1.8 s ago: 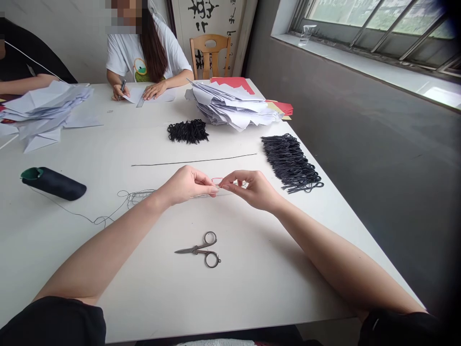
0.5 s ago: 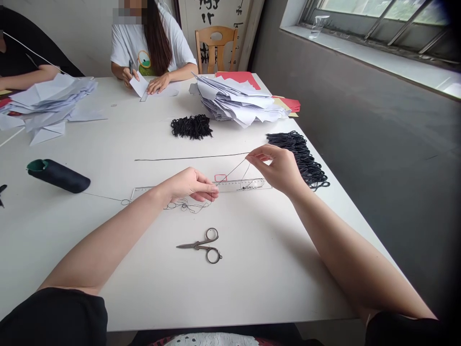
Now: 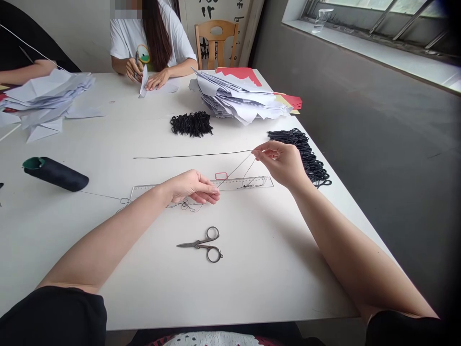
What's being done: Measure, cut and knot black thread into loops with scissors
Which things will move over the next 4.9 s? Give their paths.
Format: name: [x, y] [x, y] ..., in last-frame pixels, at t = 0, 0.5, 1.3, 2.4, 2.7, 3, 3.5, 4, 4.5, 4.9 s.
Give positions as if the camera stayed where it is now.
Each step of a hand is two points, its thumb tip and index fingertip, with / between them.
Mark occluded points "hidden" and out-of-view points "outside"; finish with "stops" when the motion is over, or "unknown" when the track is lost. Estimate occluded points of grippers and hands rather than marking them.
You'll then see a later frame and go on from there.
small metal scissors: [202, 244] [202, 244] [200, 245] [227, 205] [227, 205] [228, 205] [227, 205] [228, 204] [211, 237] [211, 235]
short piece of black thread: [245, 161] [241, 182] [231, 200] [208, 207] [208, 207] [208, 207] [208, 208] [207, 207] [224, 201] [217, 204]
left hand: [222, 191]/[219, 196] [221, 191]/[218, 194] [221, 188]/[218, 193] [219, 190]/[218, 194] [219, 191]/[218, 195] [219, 191]/[218, 194] [219, 189]/[218, 194] [220, 189]/[218, 193] [223, 182]/[222, 186] [224, 174]/[228, 177]
right hand: [254, 152]/[254, 155] [231, 201]/[226, 203] [219, 254]/[208, 241] [220, 219]/[241, 214] [220, 219]/[240, 213] [221, 218]/[240, 213] [221, 217]/[240, 212] [223, 216]/[240, 212] [226, 236]/[221, 238] [224, 184]/[224, 186]

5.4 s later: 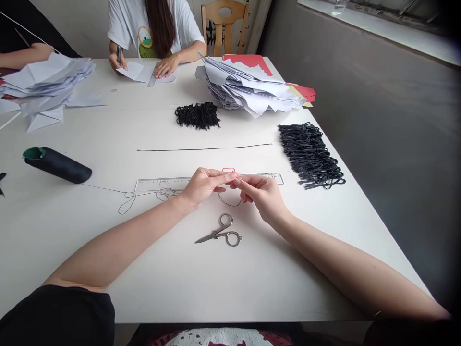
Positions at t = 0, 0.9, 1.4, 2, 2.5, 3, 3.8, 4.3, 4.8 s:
long black thread from spool: [164, 192] [164, 192] [164, 192] [164, 192] [164, 192] [164, 192] [164, 192] [198, 196] [216, 176]
short piece of black thread: [230, 204] [254, 162] [277, 204] [319, 224] [358, 225] stops
thin sewing needle: hidden hidden hidden [152, 117] hidden hidden [213, 161] stops
left hand: [239, 173]/[241, 178] [190, 129]/[190, 134] [152, 119]/[153, 116] [159, 120]/[152, 114] [198, 144]/[199, 127] [212, 173]/[213, 170] [213, 160]/[208, 169] stops
right hand: [234, 179]/[231, 186] [373, 161]/[373, 168] unknown

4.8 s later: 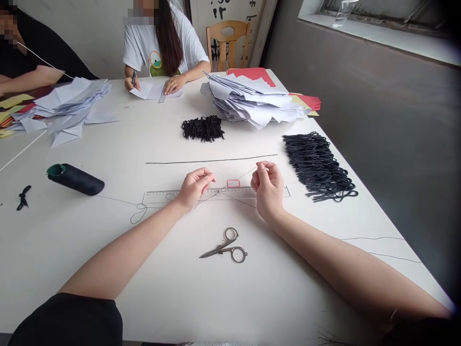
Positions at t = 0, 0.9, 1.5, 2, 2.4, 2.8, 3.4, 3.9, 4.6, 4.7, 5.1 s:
long black thread from spool: [220, 190] [220, 195] [223, 200] [223, 201] [223, 202] stops
thin sewing needle: [217, 174] [226, 180] hidden hidden hidden hidden hidden hidden hidden hidden hidden
left hand: [215, 174]/[212, 182] [227, 182]/[228, 189] [233, 187]/[234, 195] [232, 187]/[233, 193] [231, 187]/[232, 195] [231, 189]/[233, 195] [231, 186]/[230, 191] stops
right hand: [256, 164]/[256, 170] [230, 183]/[231, 187] [232, 179]/[233, 184] [234, 178]/[225, 181] [228, 183]/[223, 187] [230, 181]/[226, 186] [230, 183]/[224, 185] [230, 182]/[225, 188] [230, 180]/[223, 184] [229, 182]/[222, 184] [230, 180]/[227, 188]

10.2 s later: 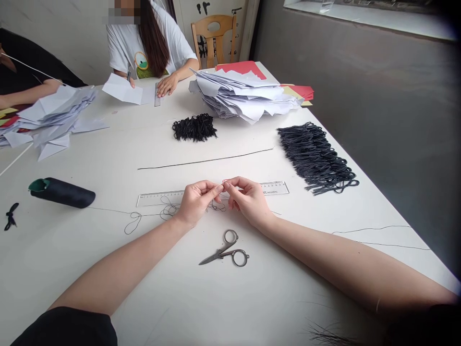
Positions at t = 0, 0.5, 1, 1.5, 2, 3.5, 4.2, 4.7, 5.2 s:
long black thread from spool: [216, 205] [216, 204] [216, 204] [216, 204] [216, 204] [216, 205] [224, 183] [193, 196] [208, 218]
left hand: [225, 186]/[222, 193] [221, 183]/[221, 187] [222, 186]/[220, 192] [222, 186]/[222, 191] [224, 186]/[222, 192] [226, 186]/[224, 192] [220, 185]/[219, 192] [181, 210]/[182, 215] [152, 200]/[151, 180]
right hand: [222, 182]/[225, 191] [227, 179]/[225, 185] [223, 183]/[223, 190] [224, 183]/[225, 191] [223, 182]/[225, 191] [223, 183]/[227, 188] [298, 107]/[306, 120] [325, 97]/[331, 102] [372, 90]/[382, 95]

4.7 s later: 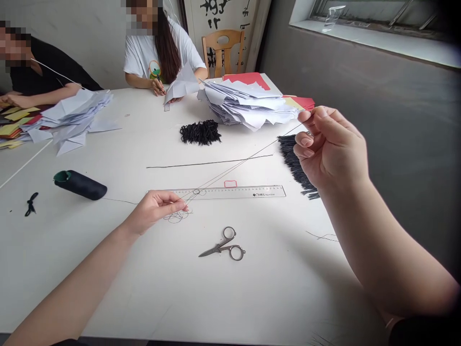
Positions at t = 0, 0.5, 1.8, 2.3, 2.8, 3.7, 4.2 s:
long black thread from spool: [198, 190] [211, 207] hidden hidden [195, 214] [225, 195] [226, 179]
thin sewing needle: hidden hidden hidden hidden [267, 183] [282, 135] hidden
left hand: [186, 203]/[186, 209] [161, 193]/[161, 176] unknown
right hand: [313, 112]/[317, 116] [336, 111]/[346, 114] unknown

